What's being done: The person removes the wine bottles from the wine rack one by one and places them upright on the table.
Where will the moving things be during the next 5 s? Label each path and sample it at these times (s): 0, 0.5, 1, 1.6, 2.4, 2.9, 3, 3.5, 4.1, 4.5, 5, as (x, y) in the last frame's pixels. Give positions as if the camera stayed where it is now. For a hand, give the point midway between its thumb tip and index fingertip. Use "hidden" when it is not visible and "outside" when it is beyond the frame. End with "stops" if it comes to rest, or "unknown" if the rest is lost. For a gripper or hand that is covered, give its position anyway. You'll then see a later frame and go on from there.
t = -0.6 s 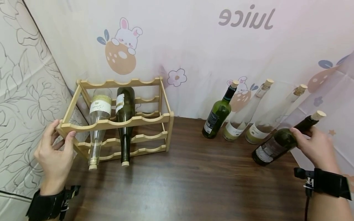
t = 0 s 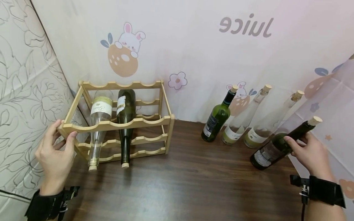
right hand: (297, 136) (312, 140) (251, 151) (183, 157) (138, 156) (127, 149) (127, 149) (127, 143) stops

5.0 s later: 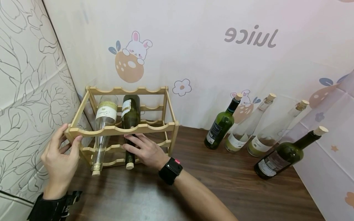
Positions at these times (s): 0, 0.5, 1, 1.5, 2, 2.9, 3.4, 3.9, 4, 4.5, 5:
tall dark green wine bottle with white label: (131, 121) (131, 121) (132, 120) (132, 122) (132, 126) (130, 143) (132, 152) (137, 167) (139, 170) (147, 190) (172, 195)
right hand: (132, 147) (132, 144) (132, 147) (133, 150) (135, 157) (137, 178) (141, 190) (150, 212) (154, 216) outside (194, 205)

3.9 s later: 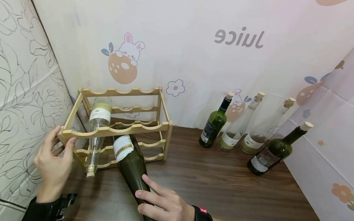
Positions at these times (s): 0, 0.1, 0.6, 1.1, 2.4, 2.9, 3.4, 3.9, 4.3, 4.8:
tall dark green wine bottle with white label: (132, 166) (134, 168) (141, 186) (166, 190) (246, 151) (248, 150) stops
right hand: (145, 209) (149, 213) (170, 217) (188, 199) (262, 134) (265, 132) (268, 131) (269, 130) (283, 125) (228, 149)

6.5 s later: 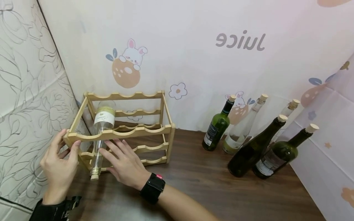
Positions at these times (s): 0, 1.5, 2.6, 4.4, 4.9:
clear wine bottle with white and gold label: (102, 130) (102, 131) (104, 140) (103, 175) (113, 189)
right hand: (107, 161) (100, 153) (103, 162) (109, 212) outside

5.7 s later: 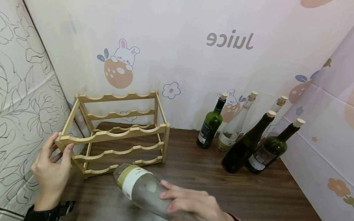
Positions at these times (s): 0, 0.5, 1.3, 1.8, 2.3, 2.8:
clear wine bottle with white and gold label: (148, 193) (185, 182) (212, 149) (217, 143) (217, 142) hidden
right hand: (176, 216) (202, 189) (223, 136) (227, 128) (228, 127) unknown

